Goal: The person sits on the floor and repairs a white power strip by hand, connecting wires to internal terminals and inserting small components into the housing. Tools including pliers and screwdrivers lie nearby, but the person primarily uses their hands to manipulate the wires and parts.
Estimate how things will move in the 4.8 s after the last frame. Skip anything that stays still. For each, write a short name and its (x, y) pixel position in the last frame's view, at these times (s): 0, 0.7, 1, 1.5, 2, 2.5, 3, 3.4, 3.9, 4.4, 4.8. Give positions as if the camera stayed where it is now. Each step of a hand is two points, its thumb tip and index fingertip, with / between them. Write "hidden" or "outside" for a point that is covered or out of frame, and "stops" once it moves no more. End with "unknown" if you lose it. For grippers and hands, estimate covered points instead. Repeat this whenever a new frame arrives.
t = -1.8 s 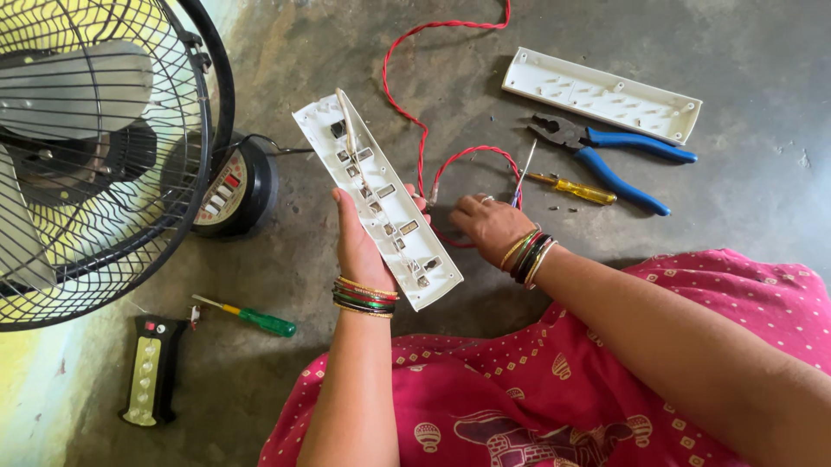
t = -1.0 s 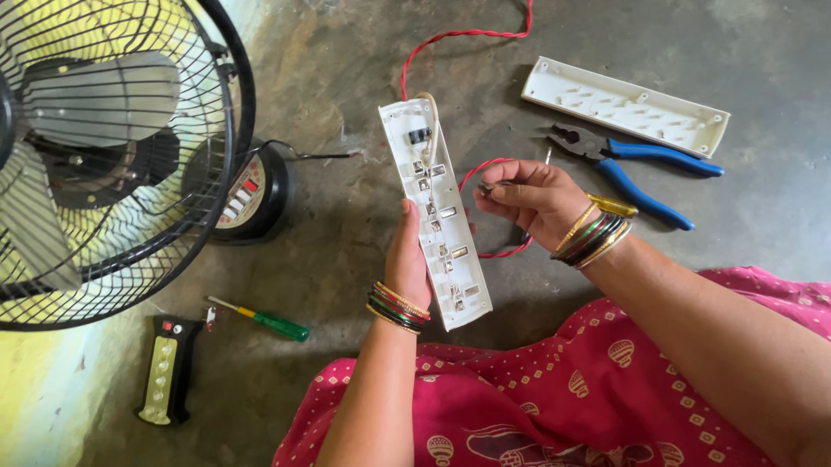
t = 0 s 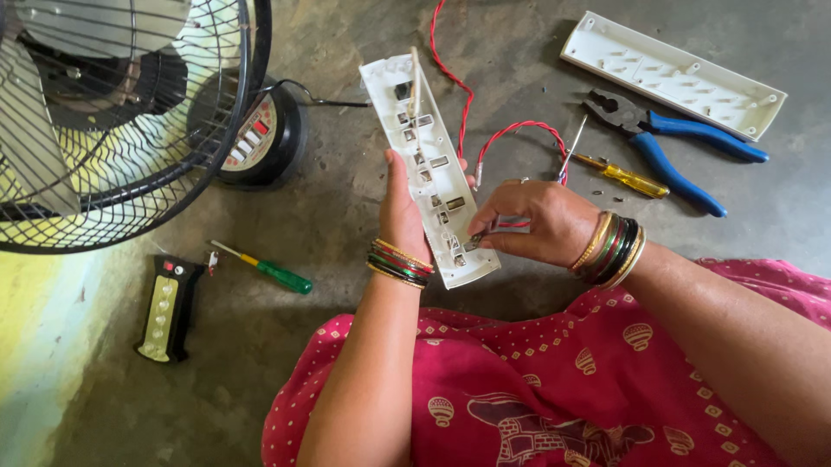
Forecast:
white power strip body with sockets: (430, 171) (426, 173) (417, 167) (422, 156) (424, 157) (423, 150) (415, 151) (429, 154) (426, 168) (419, 234) (446, 353)
left hand: (383, 153)/(441, 144) (383, 154)/(437, 146) (367, 158)/(426, 140) (377, 152)/(435, 135) (378, 153)/(438, 136) (383, 153)/(432, 129) (407, 158)/(410, 131) (432, 169)/(434, 150) (418, 192)/(424, 154) (424, 259)/(400, 213) (450, 363)/(439, 301)
right hand: (486, 246)/(475, 229) (480, 251)/(469, 240) (487, 216)/(491, 193) (474, 240)/(467, 222) (476, 236)/(463, 225) (479, 226)/(467, 212) (490, 200)/(476, 181) (511, 173)/(495, 162) (516, 207)/(499, 182) (529, 276)/(511, 234) (588, 309)/(568, 196)

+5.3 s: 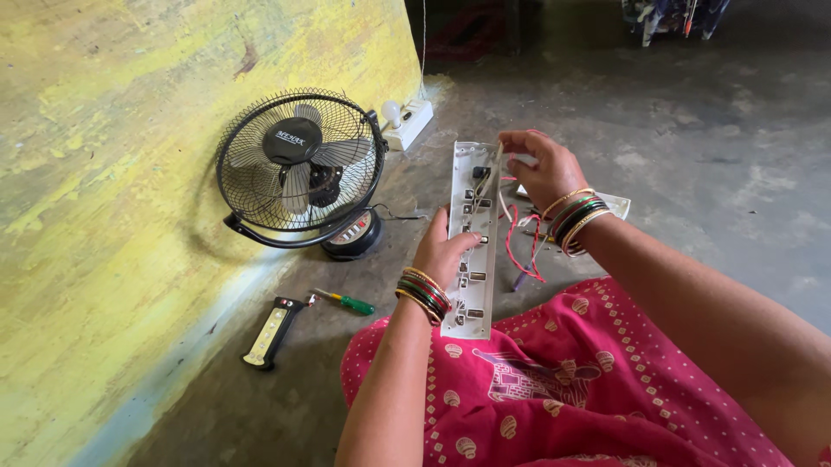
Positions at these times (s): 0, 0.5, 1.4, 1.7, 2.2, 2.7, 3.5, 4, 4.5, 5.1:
white power strip body with sockets: (471, 240) (470, 250) (456, 209) (465, 213) (469, 229) (461, 233) (477, 229) (482, 225) (496, 221) (497, 218)
left hand: (473, 235)/(468, 208) (474, 247)/(476, 211) (455, 201)/(437, 194) (431, 189)/(421, 189) (418, 204)/(413, 206) (413, 216)/(399, 216) (417, 229)/(414, 229) (416, 224)/(422, 224) (425, 217)/(434, 210) (430, 226)/(431, 213)
right hand: (513, 164)/(505, 137) (516, 144)/(495, 132) (479, 214)/(464, 216) (489, 234)/(481, 229) (500, 246)/(492, 234) (508, 237)/(500, 232) (538, 206)/(530, 215) (546, 198)/(533, 207) (554, 215)/(553, 208) (550, 212)/(551, 184)

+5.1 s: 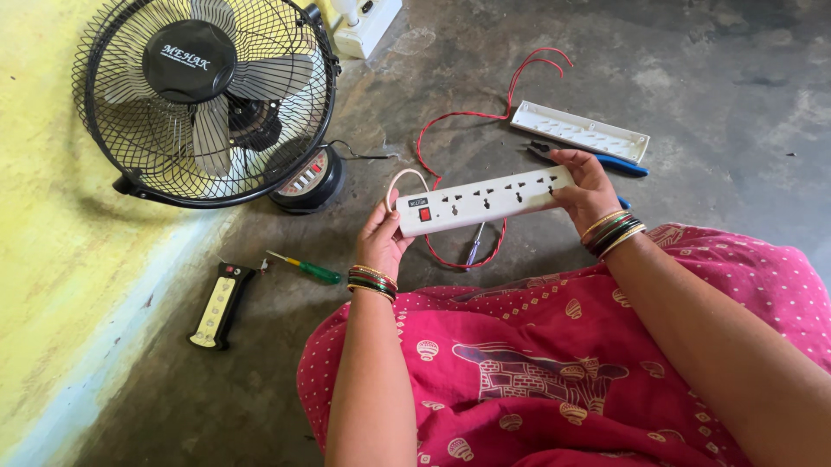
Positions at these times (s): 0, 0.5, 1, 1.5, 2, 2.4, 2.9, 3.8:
white power strip body with sockets: (486, 201) (469, 200) (483, 211) (481, 210) (478, 205) (475, 204) (446, 171) (387, 156)
left hand: (396, 213)/(395, 192) (369, 204)/(378, 193) (397, 218)/(397, 209) (394, 220)/(388, 216) (384, 212)/(377, 211) (405, 209)/(398, 206) (365, 207)/(368, 203) (337, 195)/(340, 197)
right hand: (557, 193)/(560, 154) (545, 192)/(534, 174) (556, 173)/(548, 195) (556, 173)/(544, 194) (558, 169)/(545, 188) (555, 170)/(542, 190) (569, 161)/(540, 181) (447, 200)/(433, 194)

